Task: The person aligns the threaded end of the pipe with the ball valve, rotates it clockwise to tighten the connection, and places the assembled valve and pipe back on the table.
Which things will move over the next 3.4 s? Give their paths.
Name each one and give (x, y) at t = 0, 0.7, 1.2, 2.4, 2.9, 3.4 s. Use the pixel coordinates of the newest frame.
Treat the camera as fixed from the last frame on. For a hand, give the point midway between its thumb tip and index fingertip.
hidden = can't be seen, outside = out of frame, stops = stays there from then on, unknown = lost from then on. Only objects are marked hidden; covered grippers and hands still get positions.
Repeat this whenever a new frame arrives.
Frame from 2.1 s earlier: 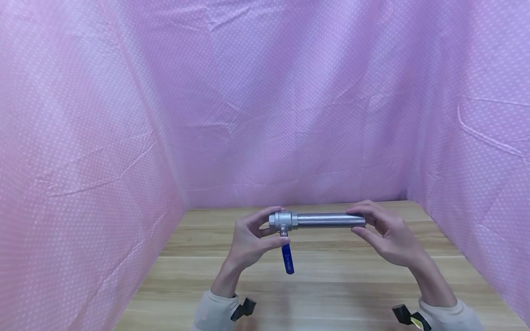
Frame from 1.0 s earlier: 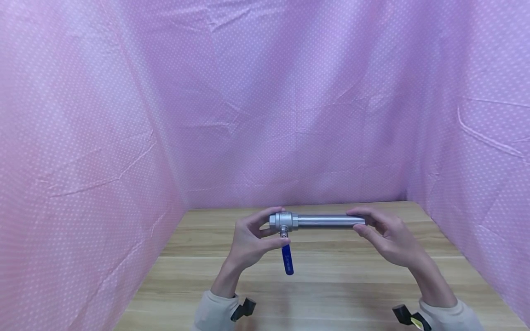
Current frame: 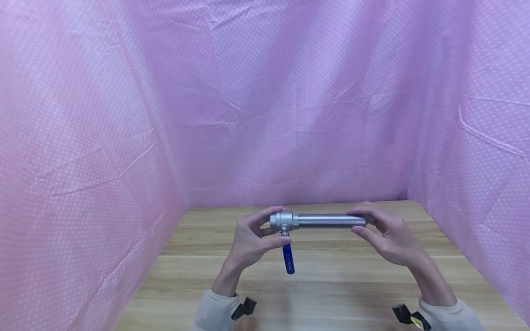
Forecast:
ball valve with blue handle: (285, 223) (285, 224) (285, 224) (293, 240) (294, 245) hidden
threaded steel pipe: (332, 221) (332, 221) (332, 221) (329, 236) (327, 242) hidden
left hand: (284, 227) (285, 228) (285, 228) (295, 244) (296, 249) unknown
right hand: (352, 224) (352, 223) (351, 225) (343, 239) (343, 247) unknown

